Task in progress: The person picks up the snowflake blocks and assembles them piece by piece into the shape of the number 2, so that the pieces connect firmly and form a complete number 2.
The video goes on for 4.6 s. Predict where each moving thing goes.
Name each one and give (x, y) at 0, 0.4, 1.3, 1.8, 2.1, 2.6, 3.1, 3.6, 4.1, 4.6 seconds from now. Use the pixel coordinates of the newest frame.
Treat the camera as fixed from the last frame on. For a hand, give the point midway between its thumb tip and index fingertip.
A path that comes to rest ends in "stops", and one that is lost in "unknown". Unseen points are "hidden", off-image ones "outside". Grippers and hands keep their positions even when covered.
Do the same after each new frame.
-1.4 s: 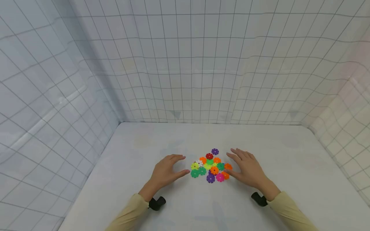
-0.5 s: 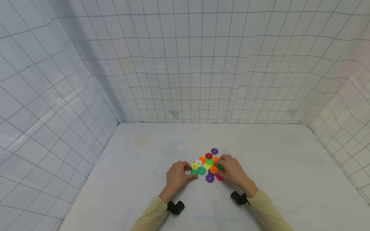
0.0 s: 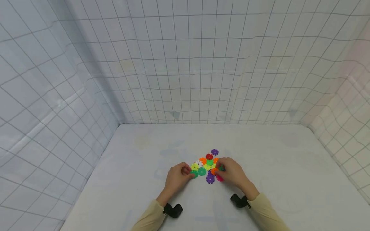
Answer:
teal snowflake block: (195, 173) (195, 168) (200, 156) (199, 157) (199, 157) (198, 157) (194, 159) (192, 158) stops
orange snowflake block: (214, 171) (214, 166) (209, 155) (207, 156) (207, 157) (205, 157) (203, 158) (199, 154) stops
left hand: (187, 174) (187, 168) (192, 158) (192, 159) (192, 160) (193, 157) (195, 160) (189, 154) stops
right hand: (210, 172) (209, 169) (205, 157) (204, 160) (203, 161) (201, 161) (201, 160) (216, 165) (216, 169) (214, 167)

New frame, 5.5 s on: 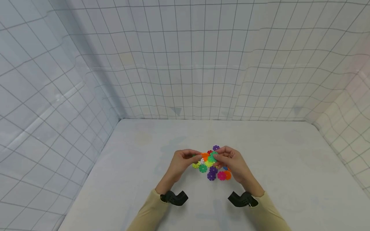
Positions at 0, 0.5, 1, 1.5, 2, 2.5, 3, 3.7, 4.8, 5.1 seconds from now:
teal snowflake block: hidden hidden hidden (195, 158) (189, 154) (188, 153) (187, 152) (186, 152) (189, 153) (189, 154)
orange snowflake block: (205, 157) (205, 158) (205, 160) (204, 156) (198, 152) (196, 151) (194, 149) (193, 150) (196, 150) (197, 151)
teal snowflake block: (213, 157) (213, 160) (212, 161) (211, 158) (204, 152) stops
orange snowflake block: (231, 165) (231, 165) (231, 165) (231, 165) (231, 165) (232, 166) (233, 171) (218, 156) (211, 154) (211, 153)
left hand: (196, 156) (197, 160) (198, 163) (198, 159) (193, 154) (191, 152) (189, 151) (189, 150) (192, 150) (194, 151)
right hand: (210, 155) (209, 158) (208, 159) (206, 155) (221, 160) (224, 168) (224, 166) (210, 159) (206, 158) (207, 159)

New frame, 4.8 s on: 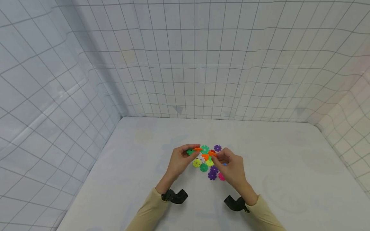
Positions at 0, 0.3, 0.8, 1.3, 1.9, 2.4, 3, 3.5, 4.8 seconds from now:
orange snowflake block: (198, 150) (198, 150) (197, 150) (198, 151) (200, 150) (200, 152) (200, 153) (201, 155) (190, 147)
teal snowflake block: (205, 150) (205, 150) (205, 149) (206, 150) (208, 150) (208, 151) (208, 152) (208, 152) (197, 146)
orange snowflake block: (212, 154) (212, 153) (212, 153) (212, 154) (214, 154) (214, 156) (213, 156) (212, 158) (204, 146)
right hand: (208, 158) (208, 158) (208, 158) (207, 159) (209, 159) (208, 160) (208, 161) (205, 160) (218, 176)

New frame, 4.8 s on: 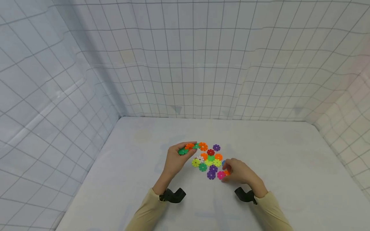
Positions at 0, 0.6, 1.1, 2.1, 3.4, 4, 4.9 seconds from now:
teal snowflake block: (183, 151) (181, 150) (186, 154) (187, 155) (187, 160) (197, 140) (195, 132)
orange snowflake block: (190, 147) (187, 145) (192, 150) (193, 154) (192, 161) (204, 141) (202, 133)
teal snowflake block: (196, 146) (193, 145) (199, 150) (201, 150) (196, 159) (211, 142) (210, 134)
orange snowflake block: (203, 146) (200, 144) (205, 150) (207, 155) (205, 163) (215, 147) (214, 141)
orange snowflake block: (227, 173) (229, 169) (217, 153) (215, 156) (210, 167) (219, 153) (217, 147)
yellow snowflake block: (195, 162) (195, 162) (195, 162) (195, 162) (195, 162) (195, 162) (198, 155)
left hand: (191, 147) (188, 145) (194, 150) (197, 154) (198, 162) (190, 152) (193, 156)
right hand: (217, 175) (219, 170) (213, 152) (210, 155) (206, 165) (213, 153) (213, 145)

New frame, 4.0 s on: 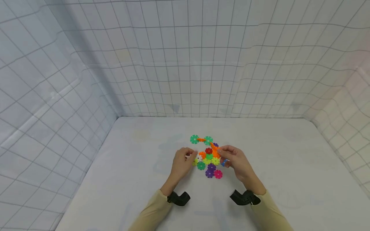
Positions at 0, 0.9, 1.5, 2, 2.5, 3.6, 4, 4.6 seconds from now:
teal snowflake block: (194, 139) (193, 131) (194, 128) (195, 129) (194, 132) (194, 128) (192, 129) (192, 132)
orange snowflake block: (201, 140) (200, 132) stops
teal snowflake block: (208, 141) (207, 133) (207, 133) (206, 136) (206, 138) (207, 134) stops
yellow snowflake block: (195, 162) (196, 154) (209, 156) (208, 156) (209, 157) (210, 155) (209, 154) (216, 152)
left hand: (188, 151) (191, 155) (200, 158) (200, 160) (202, 161) (201, 159) (202, 160) (193, 157)

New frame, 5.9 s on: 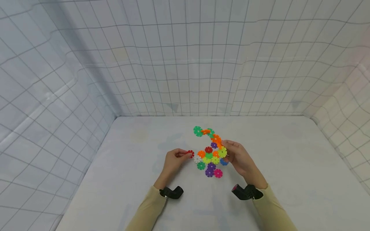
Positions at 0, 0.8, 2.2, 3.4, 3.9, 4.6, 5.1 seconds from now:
teal snowflake block: (198, 131) (201, 130) (200, 121) (198, 127) (196, 127) (180, 132) (185, 129)
orange snowflake block: (206, 132) (208, 131) (207, 125) (205, 129) (203, 129) (187, 132) (192, 128)
teal snowflake block: (211, 133) (213, 133) (214, 129) (211, 133) (210, 133) (194, 130) (199, 127)
orange snowflake block: (216, 139) (218, 138) (216, 137) (215, 141) (213, 140) (200, 135) (204, 131)
orange snowflake block: (220, 145) (220, 145) (217, 144) (216, 147) (215, 146) (205, 139) (209, 136)
yellow snowflake block: (223, 151) (223, 152) (215, 151) (215, 154) (214, 153) (206, 146) (211, 144)
red snowflake block: (190, 154) (203, 156) (209, 159) (211, 161) (211, 160) (207, 153) (211, 151)
left hand: (184, 155) (196, 158) (202, 160) (204, 163) (202, 162) (198, 155) (196, 157)
right hand: (214, 143) (214, 143) (212, 145) (211, 148) (211, 148) (202, 156) (207, 151)

